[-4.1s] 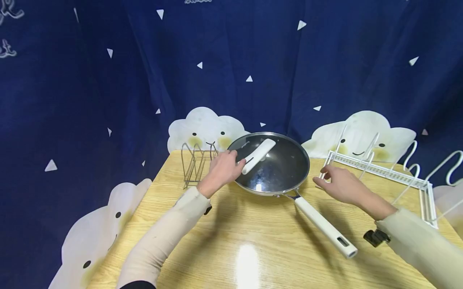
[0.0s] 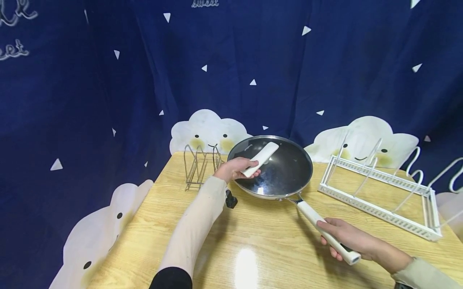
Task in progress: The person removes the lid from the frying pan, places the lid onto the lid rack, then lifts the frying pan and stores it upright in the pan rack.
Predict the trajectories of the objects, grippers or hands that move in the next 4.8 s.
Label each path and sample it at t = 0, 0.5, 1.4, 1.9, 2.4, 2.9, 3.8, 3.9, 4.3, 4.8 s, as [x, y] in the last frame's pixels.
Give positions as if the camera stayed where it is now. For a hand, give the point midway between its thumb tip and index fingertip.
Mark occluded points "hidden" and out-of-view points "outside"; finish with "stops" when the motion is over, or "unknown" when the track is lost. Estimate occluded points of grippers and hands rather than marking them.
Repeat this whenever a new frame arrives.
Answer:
glass lid with white handle: [270, 165] [270, 165] [267, 162] [265, 156] [262, 147] [253, 135] [224, 121] [221, 119] [209, 117] [196, 113]
left hand: [261, 165] [261, 165] [259, 163] [257, 160] [253, 155] [246, 150] [223, 144] [222, 143] [215, 143] [208, 142]
right hand: [319, 228] [320, 228] [319, 223] [322, 211] [323, 195] [317, 185] [292, 172] [289, 172] [275, 171] [254, 175]

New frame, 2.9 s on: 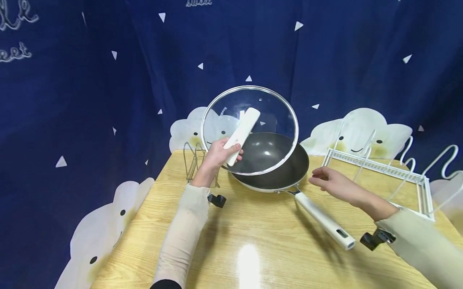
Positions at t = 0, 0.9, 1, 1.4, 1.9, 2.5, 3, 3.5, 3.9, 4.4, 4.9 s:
glass lid with white handle: [250, 130] [220, 117] [217, 115] [206, 114] [193, 110] [177, 110] [170, 114] [166, 118] [170, 121] [169, 126] [174, 129]
left hand: [242, 145] [221, 140] [219, 139] [212, 139] [205, 138] [194, 137] [188, 139] [185, 141] [187, 146] [186, 149] [190, 152]
right hand: [312, 176] [288, 164] [285, 165] [272, 165] [252, 169] [238, 165] [225, 161] [221, 158] [217, 158] [214, 160] [217, 163]

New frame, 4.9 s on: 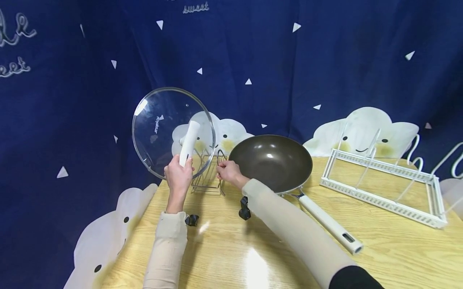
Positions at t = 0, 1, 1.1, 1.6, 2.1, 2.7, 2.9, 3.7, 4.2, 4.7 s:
glass lid with white handle: [174, 135] [189, 143] [190, 144] [193, 145] [191, 148] stops
left hand: [191, 157] [200, 162] [200, 163] [203, 164] [203, 163] [203, 164] [203, 164] [202, 164] [201, 162] [197, 152]
right hand: [219, 167] [220, 168] [219, 168] [219, 168] [220, 168] [219, 169] [219, 169] [219, 170] [222, 167] [234, 156]

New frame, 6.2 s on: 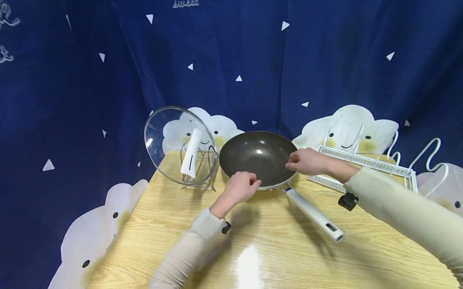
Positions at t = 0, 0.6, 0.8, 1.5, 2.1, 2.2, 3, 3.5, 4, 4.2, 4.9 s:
left hand: [258, 184] [274, 194] [282, 197] [300, 199] [304, 195] [305, 194] [304, 195] [302, 194] [298, 196] [296, 196] [294, 194]
right hand: [291, 168] [310, 190] [314, 195] [316, 214] [312, 219] [312, 220] [308, 223] [305, 224] [300, 227] [298, 228] [296, 232]

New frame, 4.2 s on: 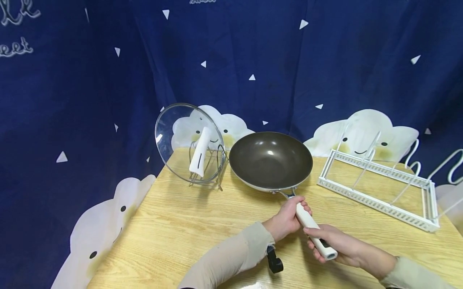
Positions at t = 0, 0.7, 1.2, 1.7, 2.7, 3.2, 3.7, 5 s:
frying pan with white handle: [272, 164] [272, 163] [272, 163] [272, 159] [278, 139] [287, 125] [299, 115] [325, 108]
left hand: [306, 201] [304, 199] [303, 201] [303, 200] [306, 193] [311, 189] [318, 186] [341, 189]
right hand: [308, 235] [306, 239] [303, 238] [300, 238] [298, 236] [298, 231] [298, 231] [318, 232]

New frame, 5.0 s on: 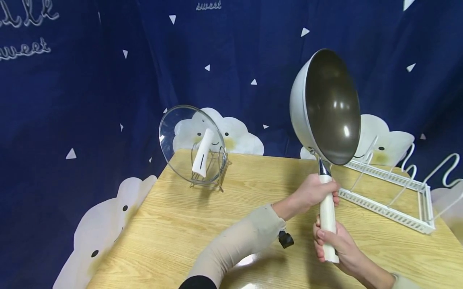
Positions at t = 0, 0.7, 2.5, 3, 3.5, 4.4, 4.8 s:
frying pan with white handle: [326, 111] [342, 109] [372, 116] [373, 121] [372, 128] [368, 135] [368, 138]
right hand: [318, 230] [328, 228] [348, 229] [346, 228] [344, 228] stops

